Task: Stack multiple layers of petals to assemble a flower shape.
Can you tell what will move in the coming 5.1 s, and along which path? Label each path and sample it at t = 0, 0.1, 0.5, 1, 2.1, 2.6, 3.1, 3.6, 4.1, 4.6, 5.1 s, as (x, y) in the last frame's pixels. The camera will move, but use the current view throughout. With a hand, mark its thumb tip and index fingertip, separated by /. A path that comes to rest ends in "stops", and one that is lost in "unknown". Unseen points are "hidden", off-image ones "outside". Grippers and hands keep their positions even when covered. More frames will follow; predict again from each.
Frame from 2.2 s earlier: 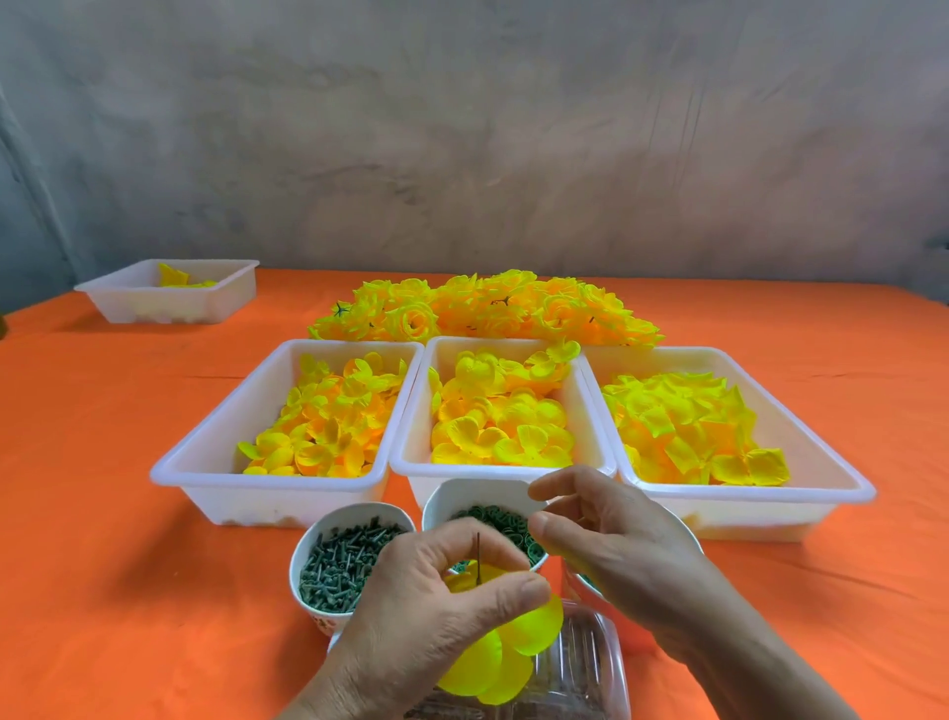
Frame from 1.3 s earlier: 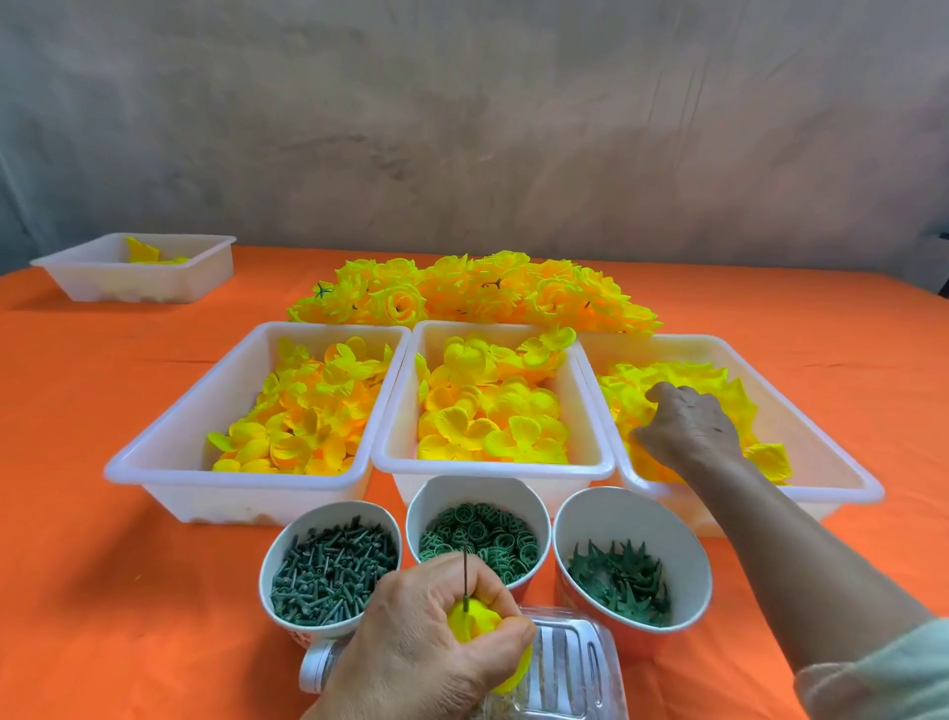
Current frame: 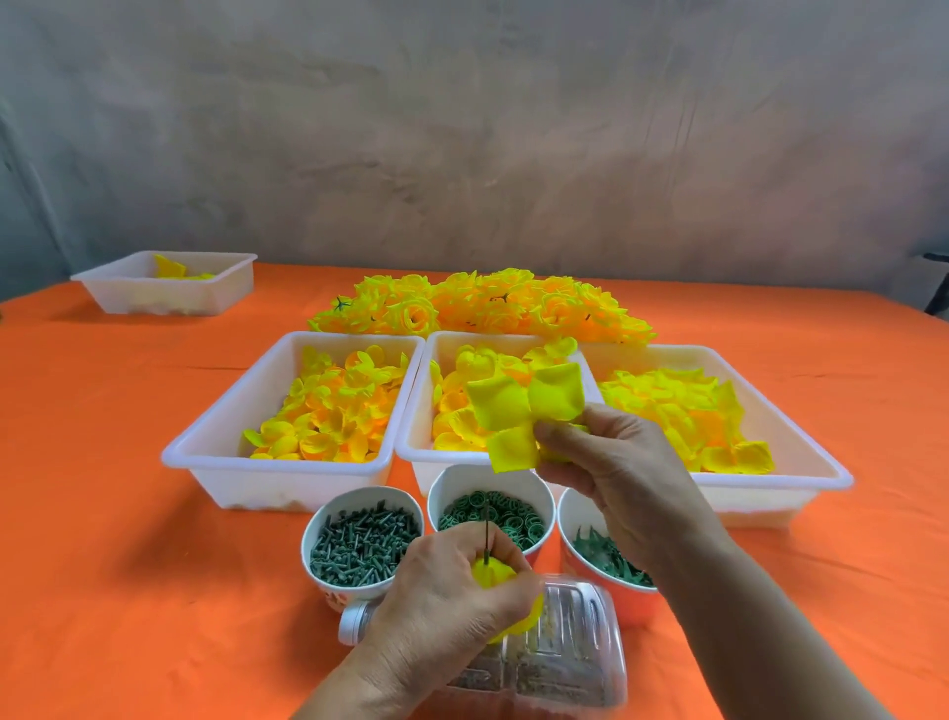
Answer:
partly assembled yellow flower: (501, 591) (500, 592) (499, 593) (498, 591) (500, 590) (501, 592) (521, 613) (499, 610) (474, 607) (497, 610) (492, 612)
yellow four-petal layer: (528, 413) (509, 432) (480, 486) (473, 494) (477, 490) (471, 506) (469, 547) (479, 563) (482, 571) (519, 558) (504, 578)
left hand: (539, 580)/(529, 569) (538, 579)/(528, 569) (532, 577)/(522, 578) (529, 576)/(511, 588) (532, 577)/(526, 595) (535, 574)/(527, 591) (523, 562)/(523, 541) (531, 583)/(545, 564) (456, 615)/(461, 474) (517, 558)/(506, 550) (511, 582)/(503, 568)
right hand: (531, 428)/(526, 418) (516, 448)/(510, 443) (494, 503)/(475, 493) (491, 509)/(471, 507) (497, 500)/(472, 494) (520, 533)/(475, 509) (476, 520)/(471, 496) (462, 565)/(460, 531) (471, 580)/(467, 541) (576, 494)/(561, 504) (538, 558)/(530, 540)

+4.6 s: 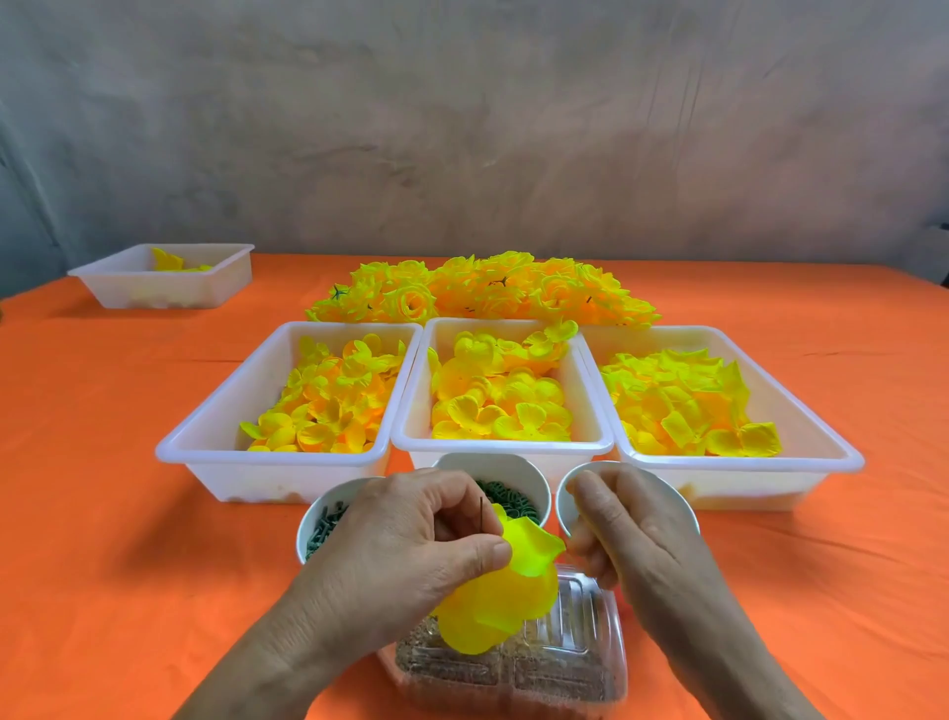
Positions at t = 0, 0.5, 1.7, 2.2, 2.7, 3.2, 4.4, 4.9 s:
partly assembled yellow flower: (492, 603) (489, 603) (511, 550) (511, 562) (511, 575) (510, 578) (504, 596) (506, 601)
yellow four-petal layer: (515, 549) (501, 569) (518, 543) (517, 551) (516, 558) (516, 559) (514, 572) (515, 580)
yellow four-petal layer: hidden hidden hidden (686, 323) (679, 320) (565, 449) (471, 488) (480, 476)
left hand: (513, 549)/(501, 542) (507, 573)/(499, 560) (491, 566)/(499, 552) unknown
right hand: (572, 484)/(559, 493) (536, 548)/(528, 529) (655, 354)/(671, 337) (680, 325)/(679, 319) (701, 283)/(707, 290) (563, 397)/(567, 405) (526, 511)/(492, 445) (500, 483)/(480, 460)

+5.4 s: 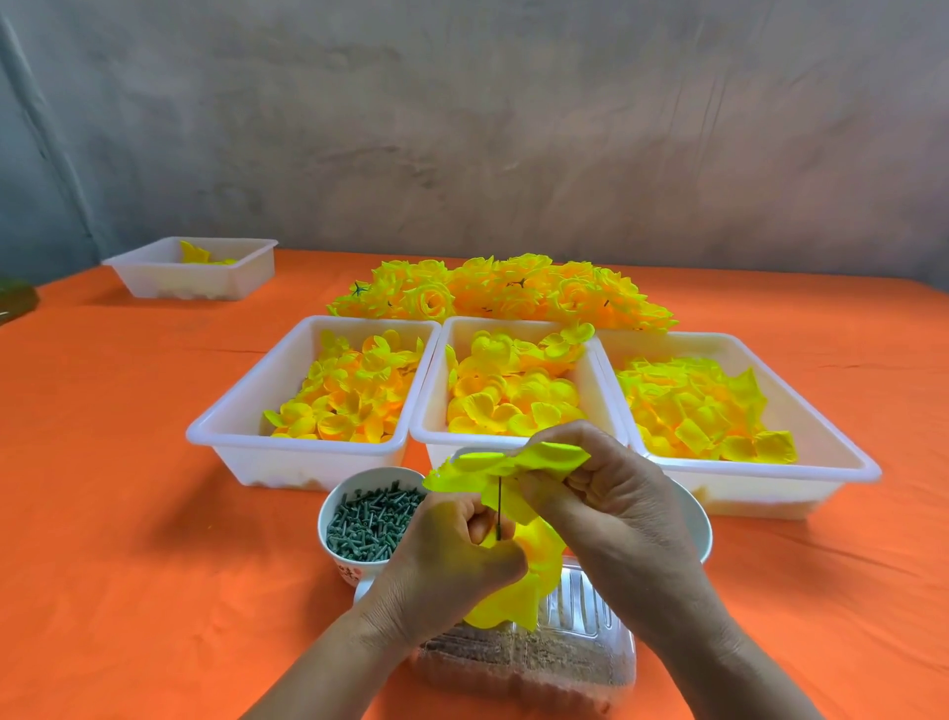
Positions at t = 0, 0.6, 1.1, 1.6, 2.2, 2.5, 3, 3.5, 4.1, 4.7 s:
partly assembled yellow flower: (522, 582) (517, 592) (504, 606) (505, 591) (503, 584) (500, 579) (497, 578) (519, 575) stops
yellow four-petal layer: (501, 472) (483, 493) (495, 528) (499, 534) (496, 542) (494, 551) (492, 555) (506, 547) stops
left hand: (513, 547)/(507, 556) (515, 538)/(516, 538) (536, 552)/(538, 530) (418, 476)/(463, 451) (482, 519)/(488, 475) (473, 541)/(488, 496) (478, 530)/(471, 477) (560, 561)/(536, 517) (552, 564)/(542, 515) (560, 563)/(551, 522)
right hand: (519, 479)/(514, 469) (534, 514)/(499, 503) (568, 562)/(512, 535) (590, 465)/(554, 479) (528, 546)/(516, 538) (535, 561)/(495, 530) (527, 547)/(507, 520) (578, 489)/(570, 468) (563, 494)/(553, 484) (574, 490)/(561, 490)

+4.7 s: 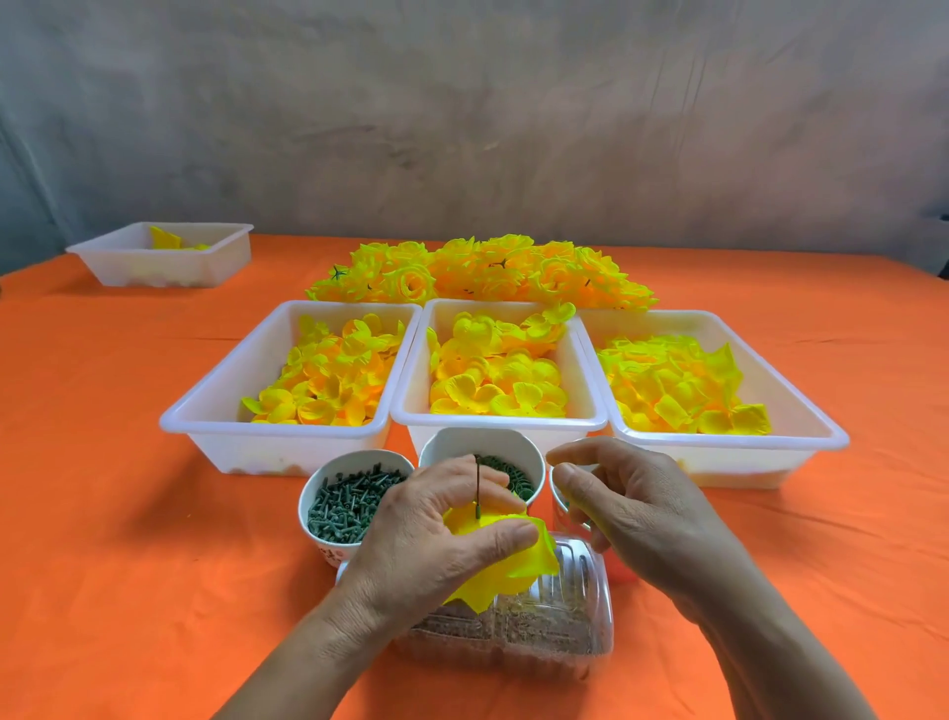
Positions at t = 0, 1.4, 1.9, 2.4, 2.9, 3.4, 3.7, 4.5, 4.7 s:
partly assembled yellow flower: (495, 555) (501, 547) (508, 540) (508, 538) (505, 535) (505, 534) (504, 537) (485, 553) (485, 553)
yellow four-petal layer: hidden hidden hidden hidden hidden (669, 311) (630, 310) (518, 347) (500, 333)
left hand: (537, 536)/(529, 497) (527, 536)/(524, 506) (531, 535)/(526, 509) (531, 535)/(525, 512) (530, 533)/(527, 508) (528, 536)/(524, 508) (528, 534)/(523, 507) (370, 335)/(431, 371) (465, 305)/(469, 316)
right hand: (552, 466)/(540, 466) (627, 386)/(645, 401) (628, 383)/(644, 367) (633, 356)/(643, 333) (645, 354)/(633, 352) (683, 292)/(685, 306) (643, 280)/(646, 302) (540, 302)/(539, 332) (525, 278)/(523, 314)

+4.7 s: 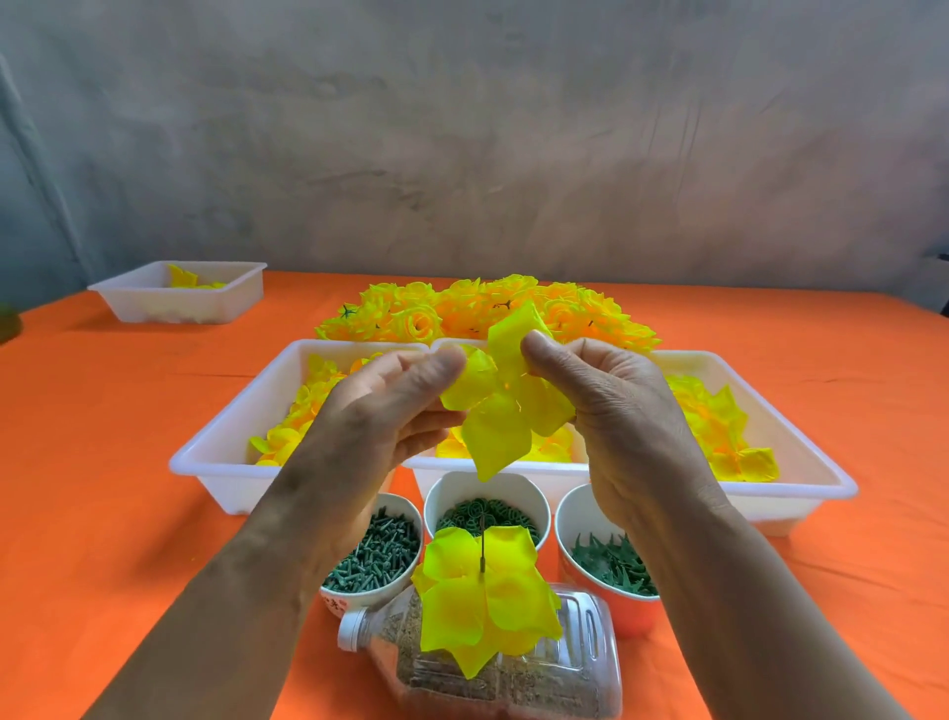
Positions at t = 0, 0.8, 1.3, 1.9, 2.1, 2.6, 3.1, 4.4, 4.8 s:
partly assembled yellow flower: (485, 597) (485, 597) (485, 597) (485, 597) (485, 597) (485, 597) (485, 597) (485, 597) (496, 613)
yellow four-petal layer: (504, 389) (477, 508) (481, 510) (480, 518) (480, 518) (483, 520) (486, 543) (489, 574) (490, 580)
left hand: (471, 365)/(475, 369) (497, 526)/(459, 443) (473, 493)/(457, 443) (476, 503)/(458, 446) (491, 514)/(455, 446) (476, 514)/(461, 464) (485, 542)/(465, 488) (501, 544)/(494, 478) (511, 589)/(508, 546)
right hand: (529, 339)/(526, 370) (483, 483)/(489, 456) (486, 480)/(497, 436) (486, 487)/(490, 440) (482, 488)/(490, 441) (484, 493)/(487, 448) (486, 512)/(493, 463) (547, 470)/(542, 476) (498, 591)/(493, 548)

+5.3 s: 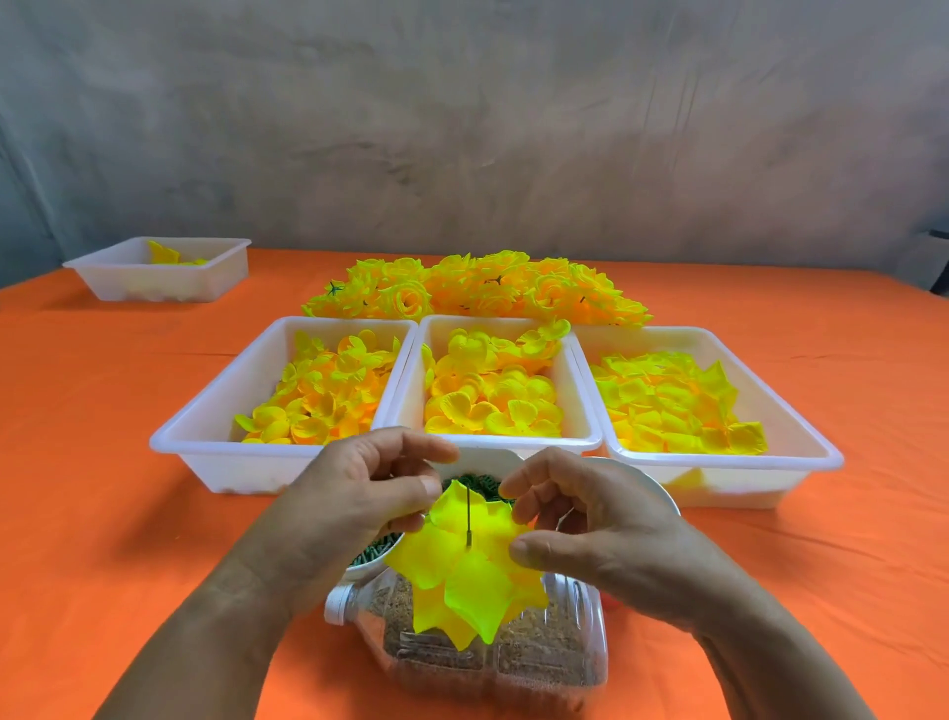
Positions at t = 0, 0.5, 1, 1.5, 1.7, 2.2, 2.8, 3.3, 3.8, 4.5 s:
partly assembled yellow flower: (470, 572) (479, 574) (493, 579) stops
green star-shaped plastic calyx: hidden hidden hidden hidden hidden hidden hidden (585, 477) (583, 460) (476, 454)
left hand: (439, 493)/(460, 468) (518, 564)/(513, 491) (541, 568)/(519, 536) (524, 567)/(515, 529) (524, 566)/(515, 530) (526, 559)/(515, 528) (523, 560)/(515, 519) (522, 559)/(512, 519) (520, 558)/(510, 526) (522, 558)/(511, 530)
right hand: (507, 552)/(499, 505) (552, 474)/(542, 460) (589, 458)/(583, 460) (587, 500)/(577, 505) (583, 517)/(576, 512) (573, 508)/(581, 508) (573, 500)/(562, 493) (603, 487)/(600, 487) (591, 476)/(579, 464) (483, 476)/(467, 442)

